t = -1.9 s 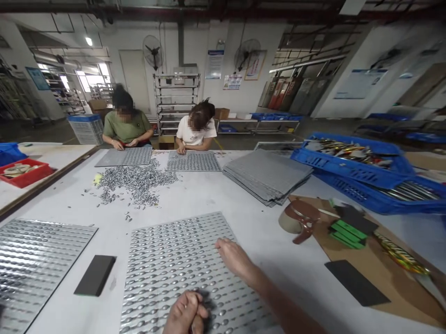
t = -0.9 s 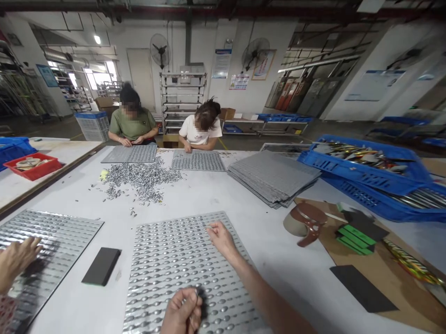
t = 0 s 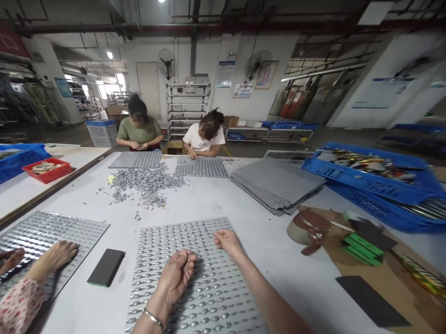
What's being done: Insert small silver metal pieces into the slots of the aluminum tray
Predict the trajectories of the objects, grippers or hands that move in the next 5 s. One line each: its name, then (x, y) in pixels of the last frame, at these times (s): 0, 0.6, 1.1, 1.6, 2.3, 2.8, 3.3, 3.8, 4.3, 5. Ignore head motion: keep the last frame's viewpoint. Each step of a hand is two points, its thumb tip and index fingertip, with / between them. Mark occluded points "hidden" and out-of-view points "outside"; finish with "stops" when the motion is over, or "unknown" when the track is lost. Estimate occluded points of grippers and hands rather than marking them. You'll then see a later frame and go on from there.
handful of small silver metal pieces: (186, 268) (198, 279) (200, 277) (198, 285) (209, 293) (203, 301) (209, 304) (206, 308) (207, 319) (204, 301)
left hand: (188, 254)/(189, 253) (201, 267)/(201, 269) (207, 264)/(203, 267) (199, 270)/(203, 268) (208, 273)/(215, 279) (209, 279)/(213, 283) (205, 274)/(218, 281) (212, 282)/(211, 297) (215, 292)/(215, 294) (208, 289)/(206, 294)
right hand: (209, 232)/(213, 238) (210, 239)/(210, 244) (202, 258)/(205, 264) (214, 242)/(215, 247) (215, 281)/(213, 292) (217, 248)/(215, 251) (212, 292)/(211, 304) (213, 283)/(215, 292) (218, 249)/(218, 256) (218, 250)/(217, 255)

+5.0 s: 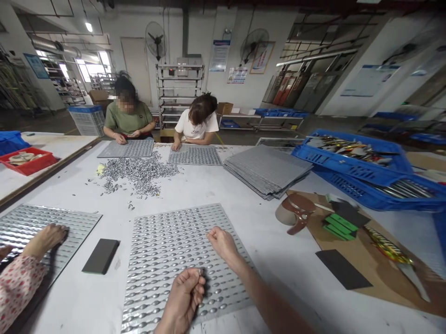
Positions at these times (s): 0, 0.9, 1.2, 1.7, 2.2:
handful of small silver metal pieces: (197, 282) (197, 284) (194, 286) (201, 282) (200, 297)
left hand: (202, 271)/(199, 275) (200, 266)/(200, 275) (192, 259)/(199, 265) (192, 257)/(204, 258) (205, 272)/(210, 280)
right hand: (211, 234)/(210, 238) (211, 240)/(210, 242) (210, 243)/(207, 242) (211, 275)/(205, 277) (213, 241)/(217, 251)

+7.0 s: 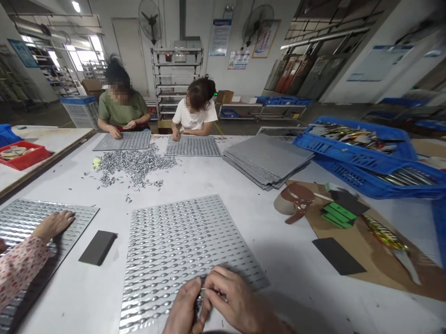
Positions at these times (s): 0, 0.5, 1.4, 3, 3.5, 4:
handful of small silver metal pieces: (201, 299) (197, 305) (186, 294) (200, 306) (204, 316) (200, 306)
left hand: (204, 278)/(205, 292) (200, 278)/(205, 290) (194, 276)/(192, 277) (203, 279)/(210, 296) (209, 316)/(201, 283) (200, 282)/(206, 290)
right hand: (211, 290)/(211, 300) (214, 274)/(210, 273) (210, 244)/(212, 246) (216, 242)/(219, 245) (209, 305)/(209, 313) (210, 283)/(210, 290)

